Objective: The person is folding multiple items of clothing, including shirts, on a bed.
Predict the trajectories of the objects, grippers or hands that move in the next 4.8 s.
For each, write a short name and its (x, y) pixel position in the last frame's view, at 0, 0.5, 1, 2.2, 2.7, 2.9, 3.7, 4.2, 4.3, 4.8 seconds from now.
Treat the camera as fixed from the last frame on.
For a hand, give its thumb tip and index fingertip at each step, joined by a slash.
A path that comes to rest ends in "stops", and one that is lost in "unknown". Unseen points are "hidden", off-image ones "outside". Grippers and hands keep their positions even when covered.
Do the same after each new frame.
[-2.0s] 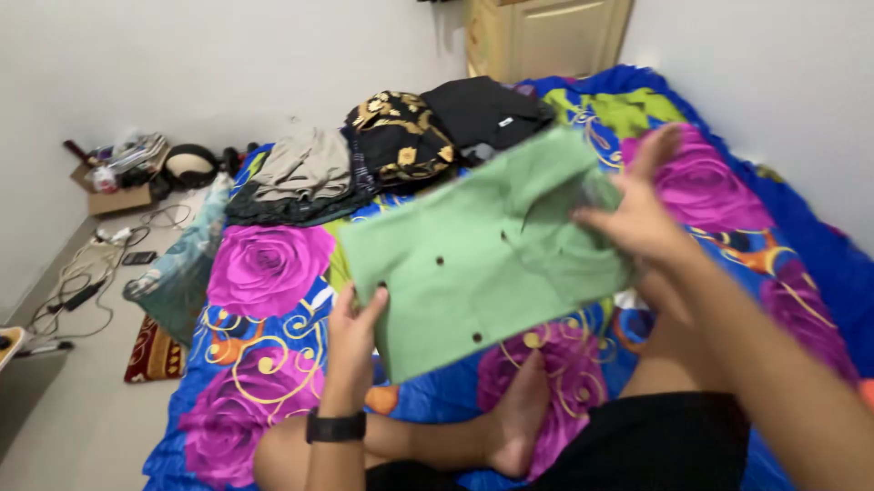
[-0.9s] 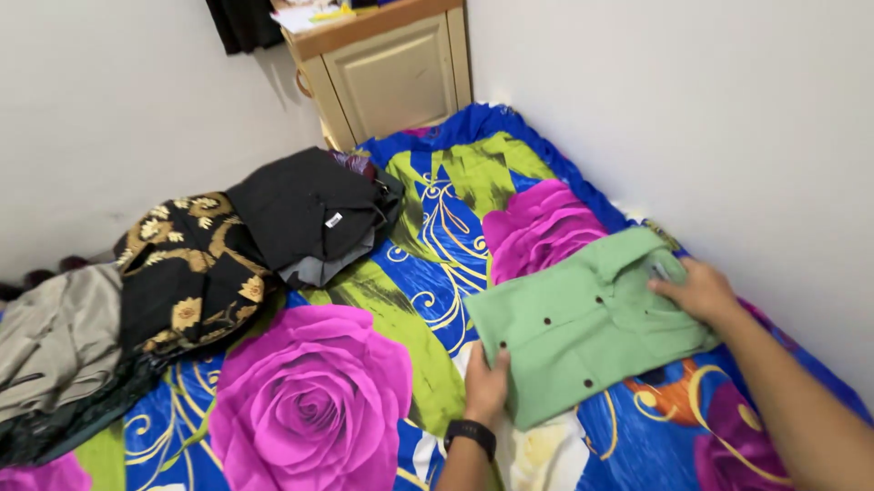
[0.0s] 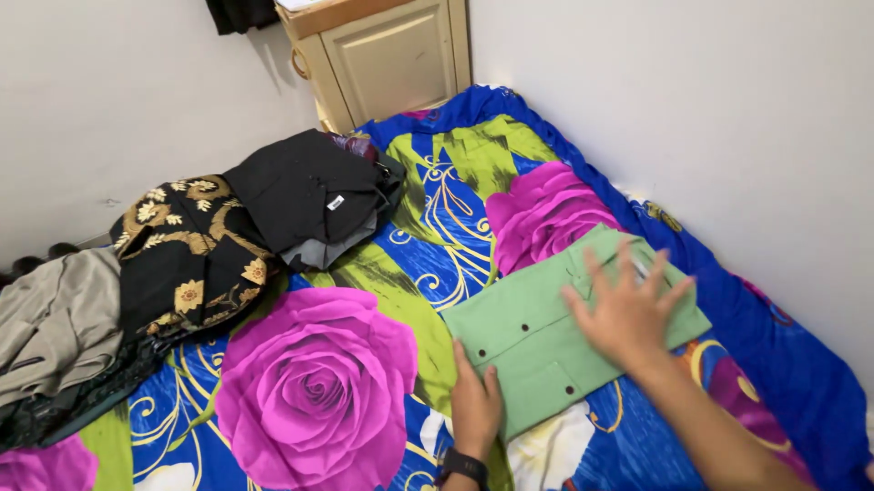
light green button-up shirt: (567, 331) (550, 321) stops
black short-sleeved shirt: (309, 194) (309, 194) (309, 194) (309, 194) (309, 194) (309, 194) (232, 463) outside outside outside
left hand: (490, 371)/(448, 345) (490, 394)/(473, 360) outside outside outside outside outside outside outside outside
right hand: (572, 296)/(596, 246) (551, 314)/(567, 278) outside/(450, 467) outside (357, 293)/(368, 289) (338, 248)/(343, 228) outside outside outside outside

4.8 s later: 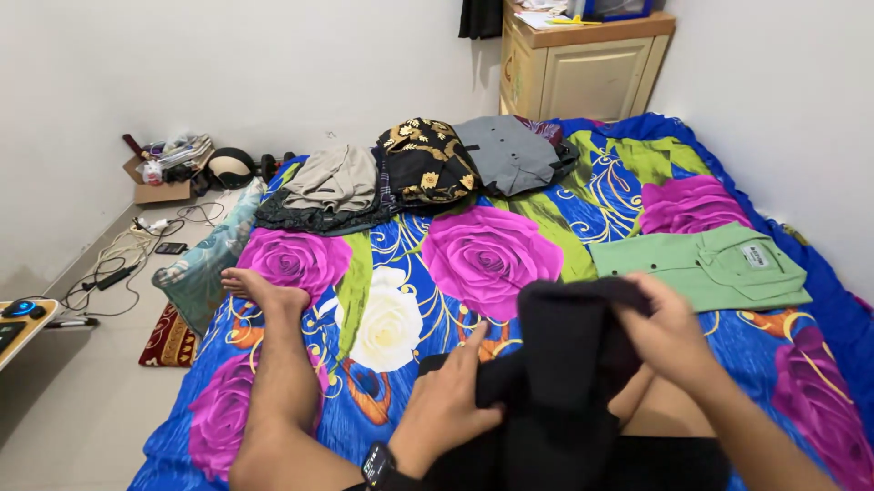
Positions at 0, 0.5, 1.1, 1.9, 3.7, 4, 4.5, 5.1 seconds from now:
black short-sleeved shirt: (563, 375) (582, 379) (551, 399) (496, 388) (456, 357) (445, 360) (462, 308) (469, 309)
left hand: (506, 411)/(484, 324) (466, 406)/(461, 350) (378, 410)/(393, 368) (276, 348)/(251, 342) (279, 324)/(278, 316) (340, 322)/(337, 316) (327, 270)/(318, 271) (345, 358)/(315, 333)
right hand: (612, 300)/(606, 289) (740, 268)/(753, 253) (737, 284)/(752, 274) (760, 251)/(775, 224) (668, 323)/(674, 323) (560, 379)/(558, 353) (577, 242)/(579, 237) (600, 358)/(605, 327)

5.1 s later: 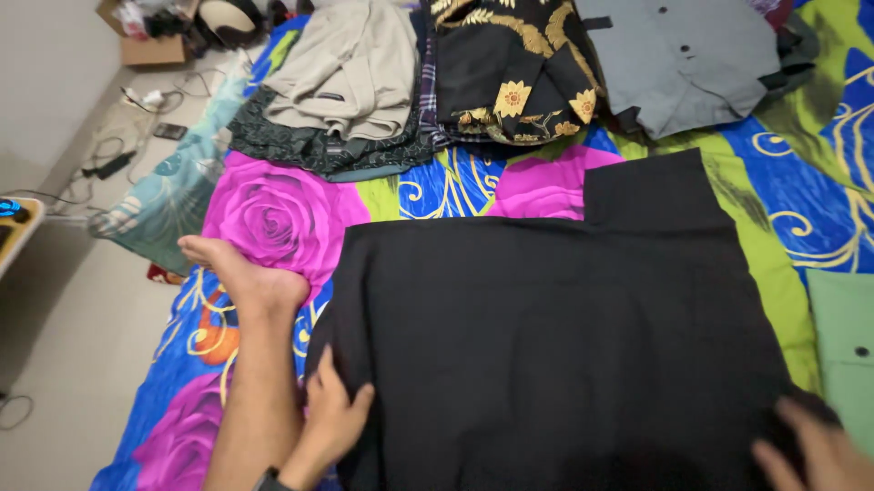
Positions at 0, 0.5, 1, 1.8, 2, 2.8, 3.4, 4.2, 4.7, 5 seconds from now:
black short-sleeved shirt: (560, 348) (570, 367) (568, 344) (568, 337) (566, 335) (554, 344) (548, 409) (517, 377) (515, 361) (521, 377)
left hand: (366, 389)/(326, 350) (164, 258)/(187, 271) (312, 373)/(264, 358) outside outside/(467, 487) outside outside outside/(331, 479) unknown
right hand: (762, 446)/(788, 403) outside/(719, 489) outside outside outside/(746, 472) outside outside (795, 474)/(831, 437) outside outside

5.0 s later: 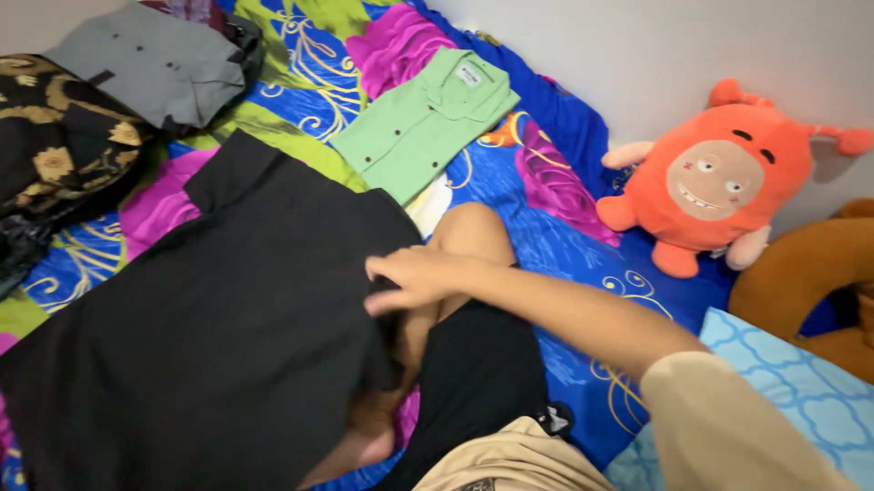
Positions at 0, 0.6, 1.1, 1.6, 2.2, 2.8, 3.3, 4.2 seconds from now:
black short-sleeved shirt: (205, 327) (287, 355) (297, 317) stops
right hand: (377, 301)/(376, 279) (410, 338)/(411, 320) (235, 292)/(206, 264) (199, 273)/(177, 244) (203, 275)/(179, 246) (202, 274)/(178, 247) (200, 275)/(177, 246) (244, 252)/(223, 227)

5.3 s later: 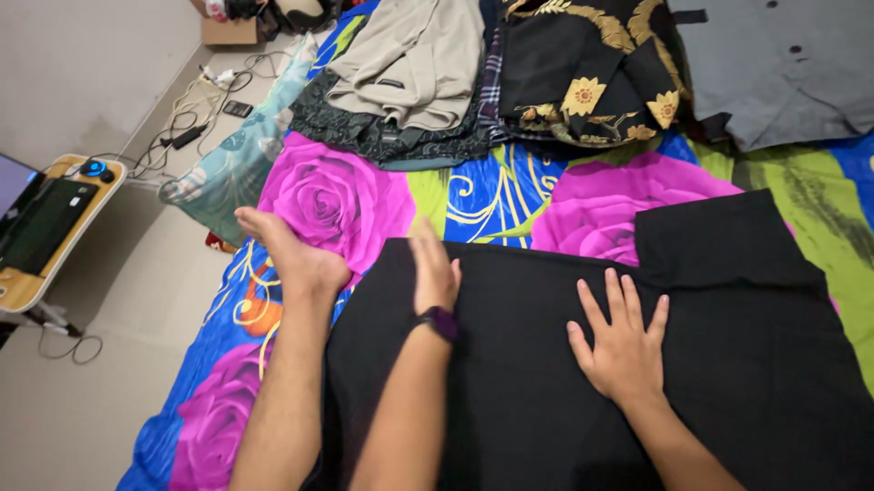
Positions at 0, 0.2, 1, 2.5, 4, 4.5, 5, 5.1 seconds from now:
left hand: (455, 260)/(431, 226) (455, 264)/(439, 229) (454, 261)/(428, 234) (493, 423)/(474, 377) (629, 477)/(623, 426) (389, 363)/(365, 330) (400, 415)/(377, 379) (421, 420)/(401, 384)
right hand: (571, 328)/(582, 282) (573, 329)/(583, 283) (576, 329)/(586, 285) (682, 476)/(722, 428) (661, 455)/(685, 395) (645, 439)/(674, 382) stops

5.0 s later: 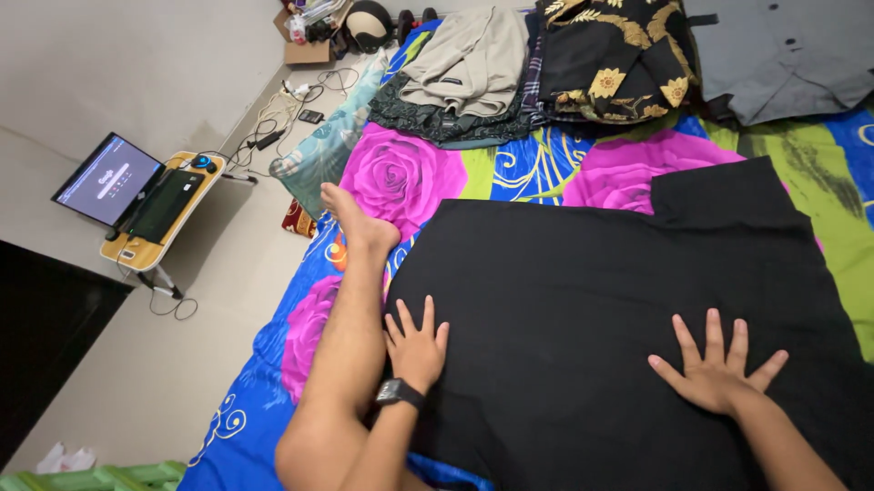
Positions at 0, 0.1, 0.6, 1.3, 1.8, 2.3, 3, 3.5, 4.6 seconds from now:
left hand: (446, 327)/(430, 298) (464, 331)/(449, 302) (478, 305)/(454, 269) (543, 260)/(531, 223) (537, 244)/(534, 213) (491, 225)/(476, 198) (448, 216)/(434, 195) (591, 252)/(590, 215) (587, 254)/(583, 218)
right hand: (651, 364)/(681, 320) (652, 364)/(682, 320) (658, 366)/(689, 321) (662, 373)/(685, 315) (561, 268)/(572, 229) (637, 256)/(652, 218) (626, 252)/(640, 213) (625, 258)/(636, 220) (747, 279)/(765, 309)

